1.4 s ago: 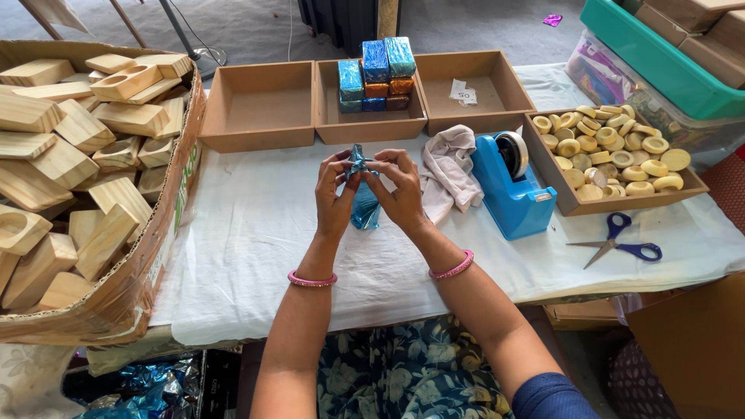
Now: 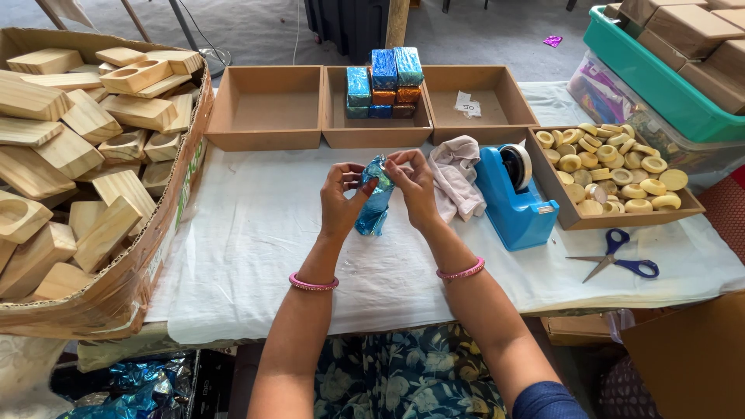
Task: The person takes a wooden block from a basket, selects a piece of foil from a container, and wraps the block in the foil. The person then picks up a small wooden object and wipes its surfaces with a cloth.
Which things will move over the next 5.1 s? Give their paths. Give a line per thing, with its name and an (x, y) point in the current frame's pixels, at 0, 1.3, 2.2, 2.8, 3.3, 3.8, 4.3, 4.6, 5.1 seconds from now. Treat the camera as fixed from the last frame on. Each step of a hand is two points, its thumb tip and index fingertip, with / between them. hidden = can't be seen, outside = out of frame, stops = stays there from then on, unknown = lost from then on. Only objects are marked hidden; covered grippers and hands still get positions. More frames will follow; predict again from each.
left hand: (375, 181)/(364, 173) (365, 179)/(363, 172) (363, 184)/(365, 176) (370, 185)/(373, 181) (367, 183)/(369, 178) (371, 186)/(373, 176) (362, 185)/(366, 180) (365, 186)/(367, 181) (386, 195)/(383, 180)
right hand: (389, 165)/(393, 164) (374, 177)/(373, 179) (374, 182)/(372, 177) (379, 180)/(381, 179) (383, 188)/(383, 173) (386, 187)/(385, 182) (377, 193)/(375, 183) (377, 192)/(375, 180) (390, 190)/(388, 182)

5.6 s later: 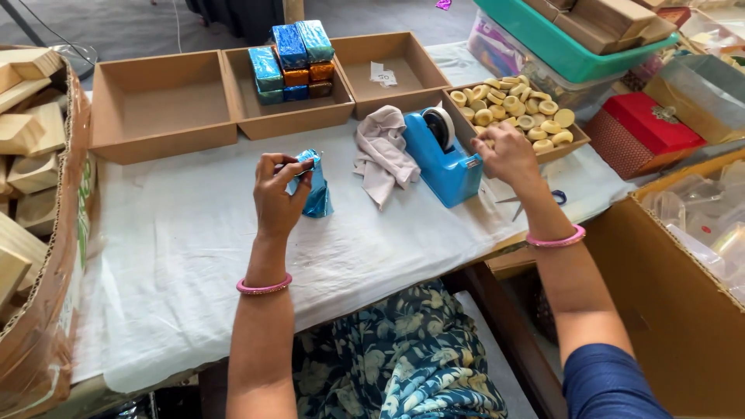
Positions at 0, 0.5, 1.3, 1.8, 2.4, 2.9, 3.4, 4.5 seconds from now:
left hand: (310, 173)/(310, 161) (318, 176)/(315, 167) (317, 174)/(316, 165) (316, 171)/(314, 162) (313, 169)/(315, 159) (311, 168)/(311, 159) (312, 172)/(299, 147) (313, 172)/(299, 150)
right hand: (474, 140)/(478, 136) (339, 165)/(338, 144) (333, 164)/(329, 154) (449, 131)/(456, 131) (477, 147)/(478, 150) (477, 201)/(480, 198) (326, 162)/(323, 125) (311, 148)/(318, 117)

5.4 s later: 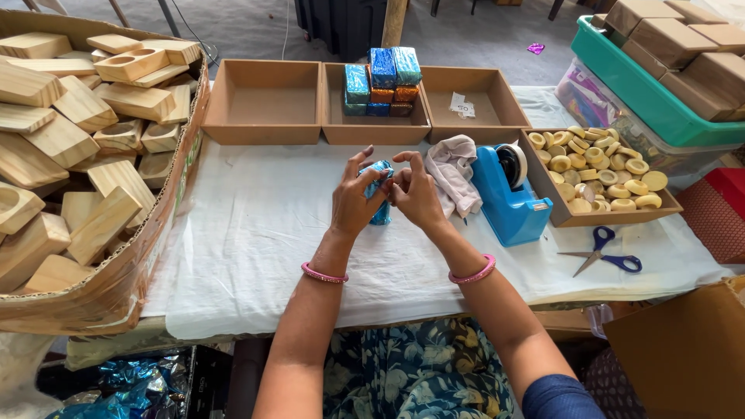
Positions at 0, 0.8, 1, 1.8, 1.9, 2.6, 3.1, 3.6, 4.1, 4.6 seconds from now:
blue foil-wrapped wooden block: (378, 194) (365, 185) (372, 179) (375, 181) (376, 187) (377, 190) (387, 201) (377, 196) (376, 189) (380, 198)
left hand: (389, 184)/(382, 175) (368, 182)/(357, 155) (361, 185)/(346, 147) (366, 199)/(360, 171) (385, 210)/(367, 172) (388, 207)/(376, 171) (398, 230)/(389, 162) (374, 196)/(382, 162) (387, 206)/(374, 170) (396, 210)/(384, 172)
right hand: (388, 184)/(397, 160) (384, 205)/(391, 162) (392, 190)/(404, 156) (384, 190)/(396, 178) (380, 198)/(394, 184) (395, 182)/(405, 154) (399, 188)/(391, 180) (398, 189)/(398, 174) (390, 199)/(394, 193) (383, 216)/(389, 192)

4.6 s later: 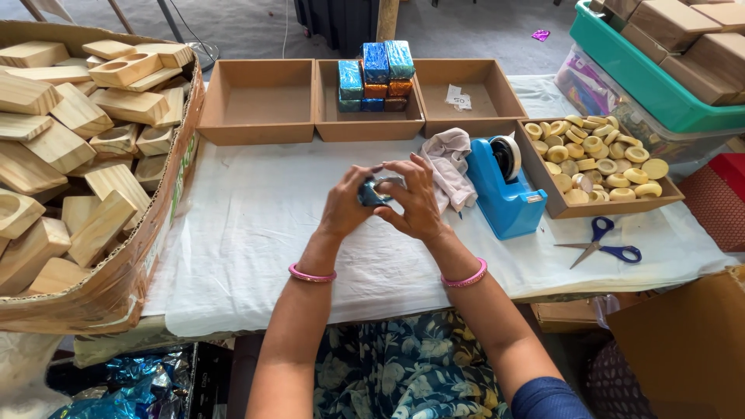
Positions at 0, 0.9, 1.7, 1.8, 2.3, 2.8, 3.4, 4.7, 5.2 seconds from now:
blue foil-wrapped wooden block: (372, 191) (387, 187) (376, 189) (377, 190) (374, 191) (376, 194) (375, 191) (368, 183) (372, 174)
left hand: (390, 203)/(376, 165) (401, 211)/(369, 175) (384, 181)/(373, 165) (386, 180)/(379, 171) (370, 173)/(371, 170) (379, 178)/(377, 176) (371, 173)/(374, 173) (372, 183)/(336, 132) (382, 195)/(352, 139)
right hand: (374, 209)/(381, 185) (418, 159)/(404, 160) (391, 177)/(388, 170) (392, 176)/(390, 172) (401, 167)/(395, 167) (389, 178)/(385, 177) (388, 173)/(384, 179) (386, 185)/(402, 148) (386, 189)/(402, 148)

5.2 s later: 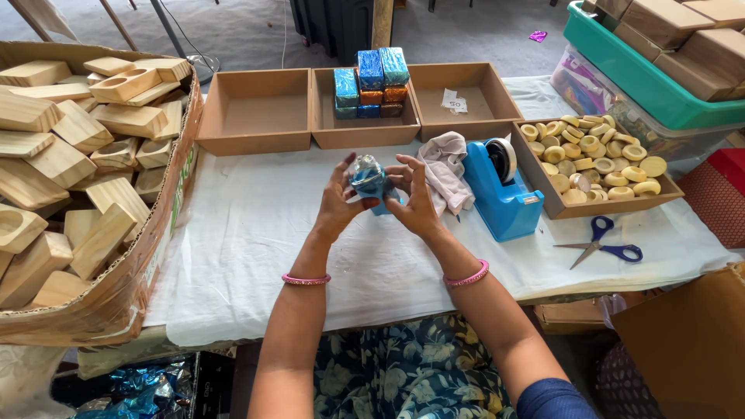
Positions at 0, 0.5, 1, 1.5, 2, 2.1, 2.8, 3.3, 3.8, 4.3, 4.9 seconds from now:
blue foil-wrapped wooden block: (370, 184) (376, 181) (381, 182) (377, 186) (382, 192) (384, 191) (382, 197) (381, 205) (381, 206) (381, 202) (390, 194)
left hand: (381, 205)/(350, 150) (379, 190)/(360, 175) (387, 192)/(365, 175) (380, 189)/(371, 174) (378, 190)/(377, 182) (383, 193)/(371, 171) (380, 198)/(381, 174) (374, 189)/(377, 189) (373, 191)/(371, 190) (391, 201)/(383, 187) (396, 188)/(386, 183)
right hand: (384, 198)/(399, 157) (379, 194)/(391, 189) (398, 180)/(413, 166) (386, 187)/(388, 176) (391, 188)/(396, 171) (393, 189)/(398, 167) (390, 182)/(393, 166) (391, 191)/(390, 184) (385, 210)/(383, 190) (386, 197)/(384, 189) (537, 187)/(538, 195)

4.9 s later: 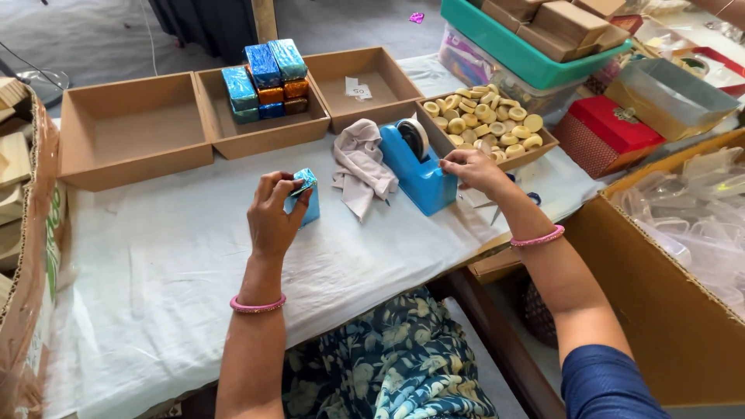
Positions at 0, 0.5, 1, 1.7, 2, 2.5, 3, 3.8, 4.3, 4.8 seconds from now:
blue foil-wrapped wooden block: (305, 197) (308, 199) (303, 194) (305, 192) (309, 193) (304, 194) (304, 190) (298, 118) (222, 72) (236, 78)
left hand: (310, 190)/(298, 186) (312, 191)/(300, 187) (305, 191)/(296, 183) (315, 195)/(299, 190) (317, 196)/(303, 176) (322, 197)/(303, 184) (320, 196)/(298, 175) (311, 189)/(291, 198) (312, 202)/(298, 211) (320, 213)/(307, 220)
right hand: (441, 164)/(444, 170) (461, 178)/(457, 179) (429, 210)/(428, 209) (311, 168)/(312, 149) (315, 183)/(321, 157) (324, 192)/(321, 158) (332, 176)/(332, 161) (306, 148)/(314, 123) (246, 94)/(226, 75) (245, 93)/(239, 70)

